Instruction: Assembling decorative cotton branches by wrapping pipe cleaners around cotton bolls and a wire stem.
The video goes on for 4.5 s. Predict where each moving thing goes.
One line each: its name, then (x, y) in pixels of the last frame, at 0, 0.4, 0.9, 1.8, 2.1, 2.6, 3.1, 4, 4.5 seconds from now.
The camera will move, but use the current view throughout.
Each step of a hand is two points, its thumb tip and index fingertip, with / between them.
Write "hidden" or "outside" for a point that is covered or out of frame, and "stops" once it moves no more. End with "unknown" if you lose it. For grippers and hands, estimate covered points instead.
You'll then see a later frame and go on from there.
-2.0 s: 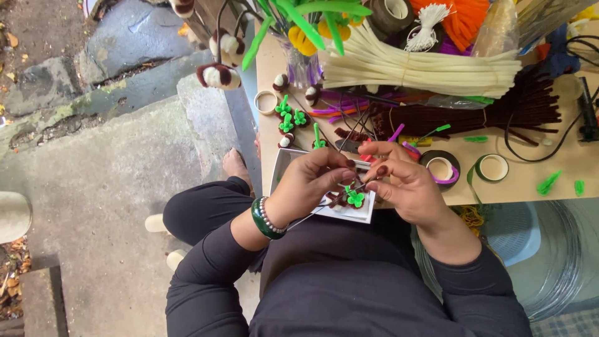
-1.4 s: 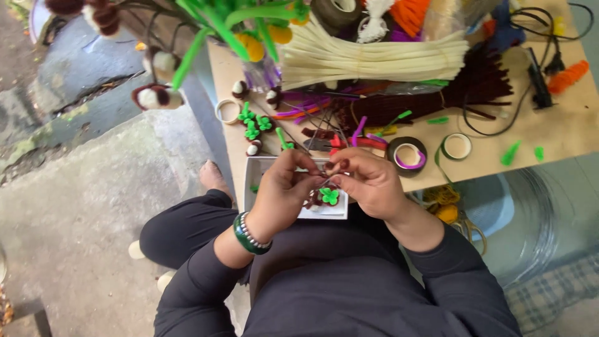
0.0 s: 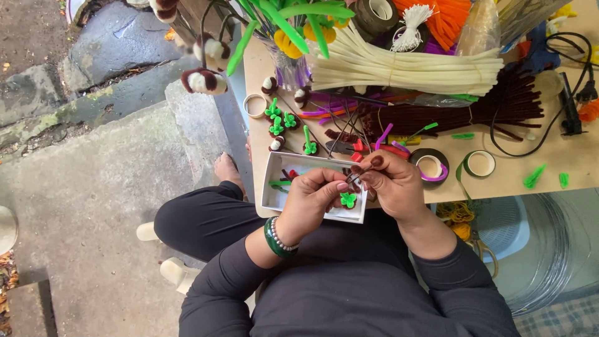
wire stem with brown pipe-cleaner buds: (354, 179) (350, 172) (361, 180) (368, 178) (372, 175) (380, 187) (380, 176) (383, 184) (380, 176)
left hand: (346, 183)/(346, 180) (342, 178)/(342, 177) (357, 184)/(356, 179) (354, 180)/(356, 178) (362, 188)/(359, 186) (372, 202)/(371, 201) (369, 197)/(365, 198) (360, 207)/(356, 207) (374, 194)/(370, 193)
right hand: (358, 171)/(360, 164) (363, 171)/(361, 161) (370, 183)/(366, 162) (374, 179)/(372, 172) (383, 164)/(384, 160) (401, 173)/(390, 171) (402, 162)/(398, 144) (398, 178)/(397, 169) (383, 174)/(385, 166)

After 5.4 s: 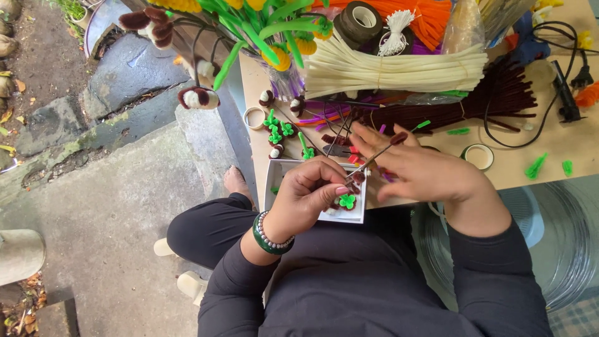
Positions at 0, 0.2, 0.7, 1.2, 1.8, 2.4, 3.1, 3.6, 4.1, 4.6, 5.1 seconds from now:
wire stem with brown pipe-cleaner buds: (358, 169) (359, 170) (359, 172) (363, 175) (367, 174) (368, 170) (373, 177) (373, 181) (364, 163) (370, 171) (372, 193)
left hand: (351, 189)/(348, 189) (351, 190)/(348, 190) (352, 192)/(349, 190) (346, 182)/(345, 183) (364, 180)/(359, 177) (361, 176)/(362, 170) (365, 180)/(365, 179) (367, 183)/(367, 186) (364, 166)/(362, 156) (357, 175)/(367, 169) (368, 194)/(372, 192)
right hand: (374, 194)/(350, 137) (377, 186)/(361, 133) (360, 174)/(363, 162) (363, 177)/(362, 166) (363, 179)/(366, 170) (366, 172)/(366, 163) (368, 177)/(365, 171) (371, 184)/(368, 176) (364, 158)/(364, 157) (368, 169)/(369, 165) (372, 194)/(364, 178)

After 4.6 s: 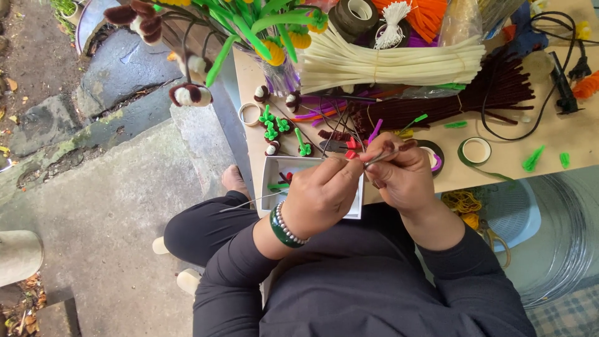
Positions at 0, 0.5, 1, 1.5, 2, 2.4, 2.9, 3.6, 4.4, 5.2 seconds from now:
wire stem with brown pipe-cleaner buds: (365, 165) (366, 187) (369, 178) (365, 156) (372, 180) (364, 165) (363, 169) (356, 154) (355, 166) (365, 167)
left hand: (352, 169)/(361, 163) (362, 188)/(366, 186) (369, 188)/(366, 182) (360, 166)/(366, 158) (369, 182)/(367, 176) (359, 180)/(356, 171) (357, 177)/(357, 172) (331, 167)/(338, 161) (336, 170)/(343, 171) (351, 170)/(359, 175)
right hand: (363, 163)/(364, 158) (367, 187)/(358, 172) (374, 178)/(369, 172) (364, 156)/(365, 151) (376, 180)/(364, 168) (369, 160)/(369, 157) (374, 166)/(366, 145) (367, 147)/(367, 144) (369, 159)/(368, 152) (377, 162)/(370, 155)

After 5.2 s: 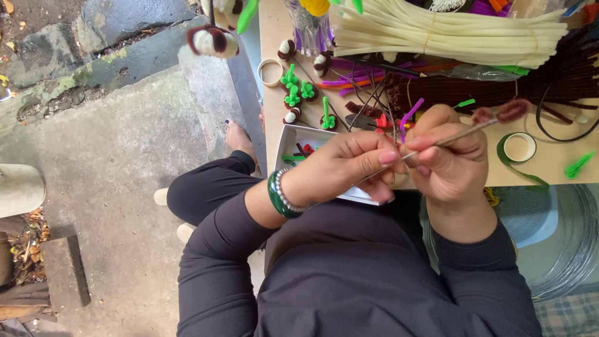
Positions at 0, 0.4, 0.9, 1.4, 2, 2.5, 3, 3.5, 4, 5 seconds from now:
wire stem with brown pipe-cleaner buds: (408, 156) (441, 191) (434, 215) (436, 182) (407, 137) (401, 134) (406, 144) (404, 145) (404, 147) (409, 141)
left hand: (392, 159)/(398, 165) (343, 159)/(370, 153) (355, 170)/(354, 166) (349, 151)/(350, 152) (392, 146)/(396, 133) (396, 141)/(399, 132) (403, 153)/(404, 138) (397, 154)/(395, 143) (399, 151)/(397, 145) (390, 149)/(397, 140)
right hand: (424, 153)/(416, 143) (463, 191)/(456, 181) (459, 220)/(450, 212) (456, 180)/(451, 168) (394, 139)/(405, 123) (395, 144)/(400, 136) (415, 142)/(411, 150) (418, 142)/(415, 150) (405, 154)/(412, 144) (435, 135)/(430, 139)

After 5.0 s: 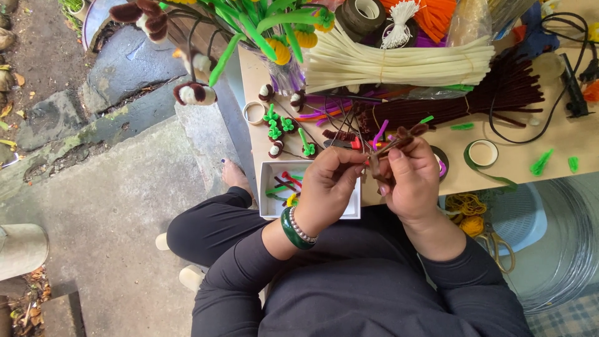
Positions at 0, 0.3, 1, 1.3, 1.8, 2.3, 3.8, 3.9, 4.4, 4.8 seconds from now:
wire stem with brown pipe-cleaner buds: (373, 156) (375, 155) (373, 154) (367, 157) (341, 171) (320, 177) (420, 163) (436, 198) (449, 227) (446, 217)
left hand: (358, 165)/(362, 156) (358, 165)/(363, 157) (367, 171)/(365, 159) (352, 165)/(354, 154) (330, 177)/(337, 162) (303, 177)/(316, 170) (386, 172)/(390, 169) (354, 178)/(356, 187) (284, 192)/(291, 195) (310, 191)/(317, 193)
right hand: (394, 148)/(392, 152) (386, 152)/(384, 156) (385, 152)/(387, 160) (388, 149)/(385, 153) (338, 180)/(345, 184) (329, 178)/(328, 182) (445, 162)/(440, 148) (482, 194)/(468, 181) (513, 227)/(501, 220) (508, 211)/(498, 205)

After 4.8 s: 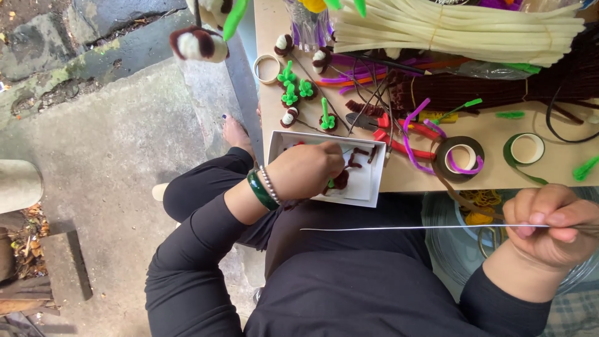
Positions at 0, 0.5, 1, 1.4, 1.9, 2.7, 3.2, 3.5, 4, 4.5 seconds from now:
wire stem with brown pipe-cleaner buds: (482, 226) (486, 217) (507, 210) (561, 247) (551, 235) (536, 205) (537, 203) (539, 203) (549, 204) (549, 204)
brown cotton boll with green pipe-cleaner calyx: (337, 180) (346, 184) (329, 155) (336, 164) (332, 161) stops
left hand: (325, 171)/(333, 174) (342, 164)/(339, 169) (342, 163)/(337, 160) (334, 160)/(341, 159) (392, 94)/(375, 104) (378, 76)/(389, 73) (369, 83)/(394, 74) (377, 85)/(385, 68) (351, 75)/(364, 72) (367, 84)/(371, 87)
right hand: (563, 234)/(552, 224) (559, 226)/(550, 212) (561, 219)/(551, 209) outside outside outside outside/(594, 201) outside/(593, 202) outside/(589, 200) (594, 210)/(583, 199)

